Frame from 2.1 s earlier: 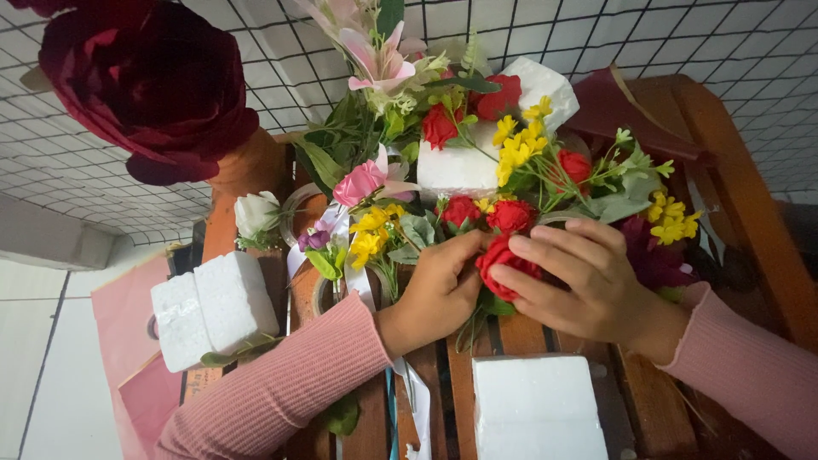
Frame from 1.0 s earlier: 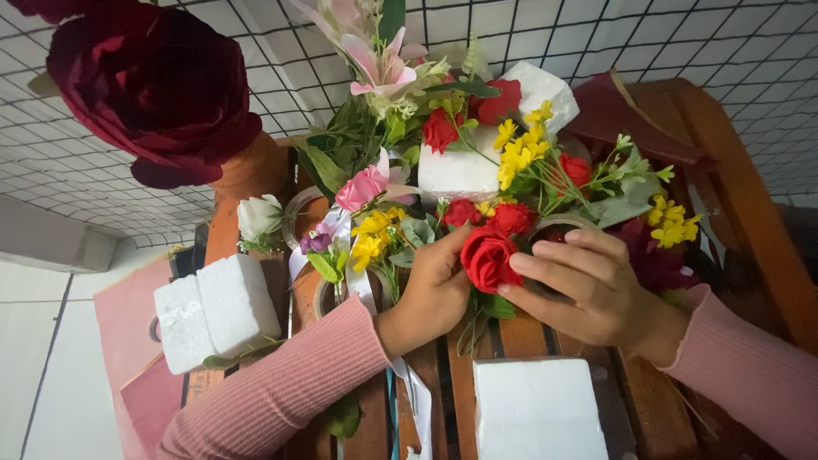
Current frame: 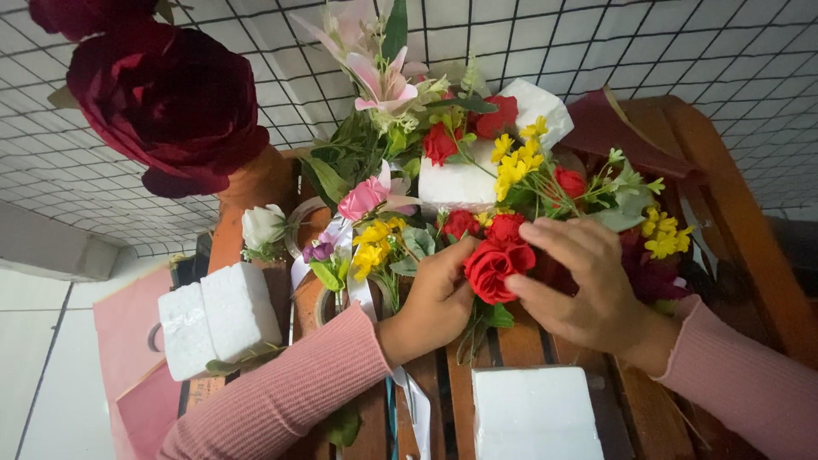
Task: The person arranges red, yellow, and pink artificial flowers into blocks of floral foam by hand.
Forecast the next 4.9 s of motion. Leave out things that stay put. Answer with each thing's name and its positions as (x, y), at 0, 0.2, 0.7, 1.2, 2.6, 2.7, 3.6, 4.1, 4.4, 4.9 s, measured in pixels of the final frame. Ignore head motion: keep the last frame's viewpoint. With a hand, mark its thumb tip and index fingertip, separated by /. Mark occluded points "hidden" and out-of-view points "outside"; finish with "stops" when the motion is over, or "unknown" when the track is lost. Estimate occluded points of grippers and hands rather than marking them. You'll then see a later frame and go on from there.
red artificial rose: (497, 271) (495, 270) (497, 262) (486, 259) stops
left hand: (478, 266)/(498, 263) (482, 265)/(500, 267) (475, 255)/(500, 234) (465, 259)/(490, 230) (482, 264)/(491, 236) (486, 270)/(491, 236) (472, 255)/(490, 237) (462, 253)/(491, 242) (455, 251)/(490, 238) (460, 250)/(490, 235)
right hand: (515, 278)/(510, 280) (514, 279)/(506, 275) (521, 270)/(519, 270) (519, 270)/(507, 264) (483, 281)/(485, 241) (489, 262)/(488, 244) (511, 250)/(492, 248) (516, 259)/(495, 248) (508, 269)/(491, 247) (498, 286)/(488, 238)

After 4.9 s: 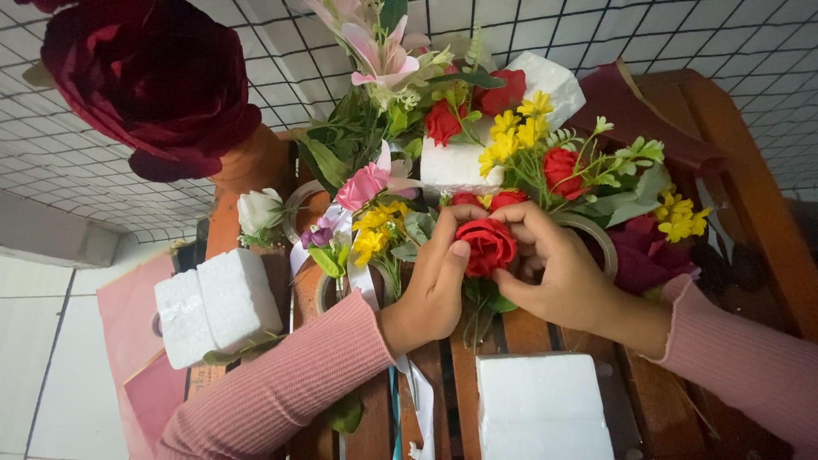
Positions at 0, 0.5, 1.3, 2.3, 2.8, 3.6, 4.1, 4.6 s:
left hand: (455, 236)/(487, 220) (469, 253)/(486, 217) (457, 243)/(479, 233) (449, 228)/(479, 227) (472, 251)/(478, 226) (484, 259)/(482, 227) (469, 253)/(477, 234) (468, 252)/(470, 229)
right hand: (496, 273)/(486, 224) (524, 240)/(494, 221) (527, 224)/(500, 230) (523, 238)/(506, 214) (509, 254)/(502, 207) (512, 252)/(499, 204) (522, 243)/(495, 207) (500, 259)/(488, 208)

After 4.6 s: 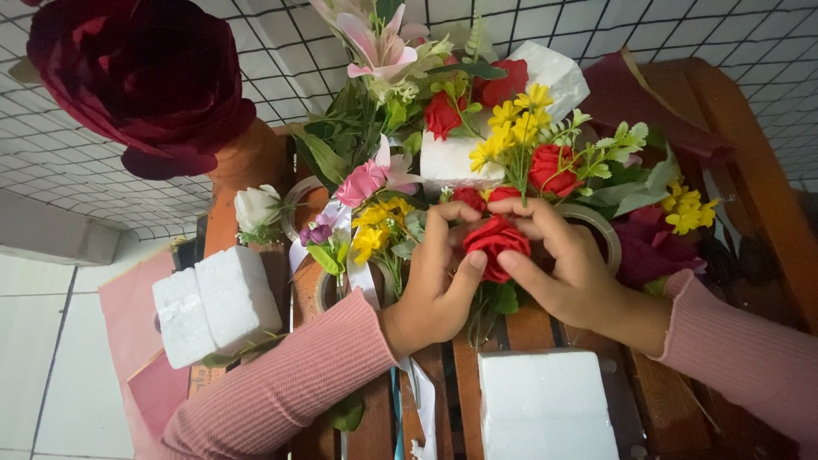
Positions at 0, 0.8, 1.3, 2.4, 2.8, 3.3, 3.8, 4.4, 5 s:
left hand: (469, 247)/(471, 224) (477, 255)/(478, 217) (470, 253)/(478, 215) (483, 241)/(487, 207) (486, 242)/(497, 223) (484, 240)/(496, 221) (484, 240)/(496, 223) (489, 244)/(507, 229) (497, 252)/(511, 235)
right hand: (502, 254)/(489, 202) (504, 255)/(488, 201) (513, 258)/(492, 203) (527, 251)/(496, 206) (501, 264)/(493, 202) (491, 290)/(496, 210) (505, 267)/(491, 204) (535, 250)/(501, 217) (523, 229)/(519, 240)

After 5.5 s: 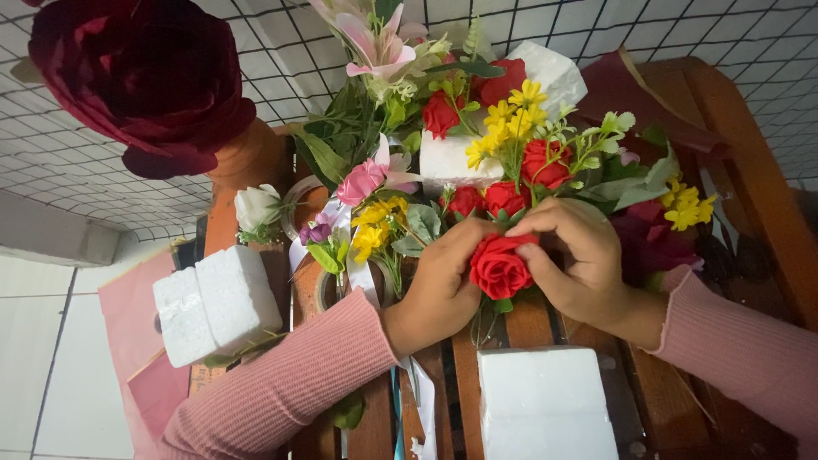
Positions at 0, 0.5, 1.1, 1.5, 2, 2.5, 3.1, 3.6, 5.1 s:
red artificial rose: (501, 264) (489, 249) (485, 239) (491, 228) (485, 227) (482, 234) (492, 229) (488, 230) (476, 238)
left hand: (493, 250)/(511, 239) (503, 249)/(504, 221) (478, 234)/(494, 218) (481, 231)/(492, 215) (476, 226)/(486, 212) (478, 233)/(492, 210) (484, 233)/(491, 216) (481, 232)/(485, 219) (471, 235)/(479, 222)
right hand: (518, 238)/(509, 230) (521, 272)/(508, 265) (499, 271)/(491, 284) (500, 247)/(483, 257) (509, 261)/(495, 275) (502, 240)/(499, 257) (487, 258)/(486, 254) (499, 264)/(497, 264) (494, 251)/(496, 256)

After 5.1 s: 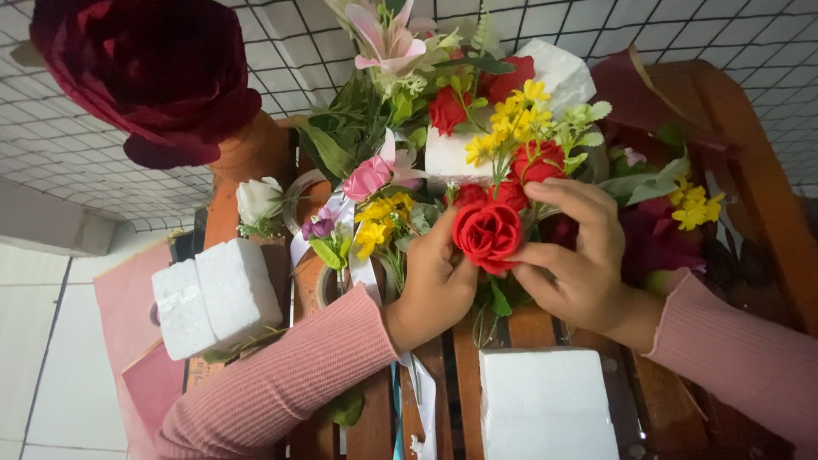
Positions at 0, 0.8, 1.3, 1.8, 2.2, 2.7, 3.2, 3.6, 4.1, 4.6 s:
red artificial rose: (487, 235) (483, 235) (497, 259) (498, 254) (511, 240) (508, 248) (487, 226) (502, 244) (504, 252) (510, 257)
left hand: (481, 232)/(490, 218) (480, 231)/(493, 221) (505, 250)/(507, 249) (503, 251)/(502, 228) (489, 229)/(505, 226) (492, 235)/(508, 231) (476, 225)/(491, 216) (486, 233)/(505, 221) (505, 249)/(504, 230) (513, 251)/(507, 235)
right hand: (505, 249)/(507, 253) (521, 242)/(526, 253) (511, 247)/(527, 250) (512, 264)/(509, 265) (507, 259)/(513, 261) (513, 263)/(525, 267) (509, 276)/(509, 286) (511, 258)/(516, 274) (499, 266)/(502, 279) (497, 271)/(506, 282)

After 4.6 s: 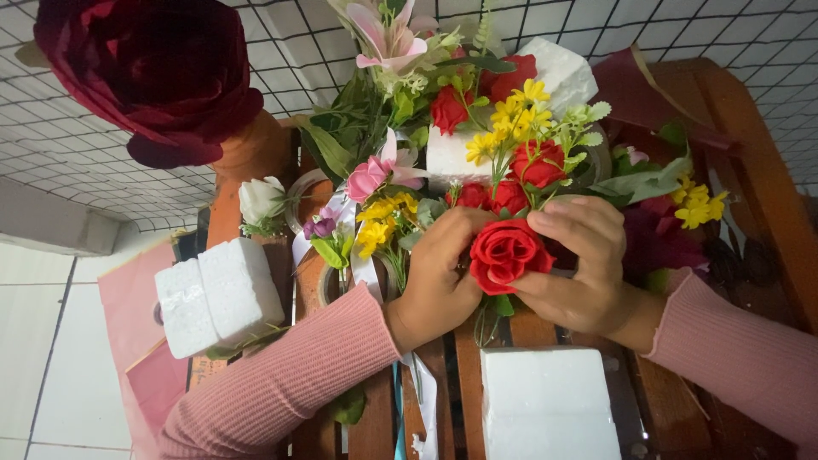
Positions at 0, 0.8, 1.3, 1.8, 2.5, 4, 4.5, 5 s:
red artificial rose: (509, 256) (506, 240) (499, 247) (507, 247) (493, 251) (517, 252) (504, 244) (506, 241)
left hand: (511, 249)/(505, 233) (495, 232)/(498, 228) (496, 232)/(499, 228) (493, 235)/(499, 231) (496, 239)/(499, 233) (495, 241)/(509, 229) (482, 234)/(497, 230) (491, 233)/(499, 232)
right hand: (496, 269)/(505, 280) (491, 281)/(499, 254) (491, 290)/(490, 298) (497, 274)/(498, 275) (524, 248)/(512, 260) (500, 292)/(511, 259) (504, 281)/(502, 283) (495, 272)/(502, 264)

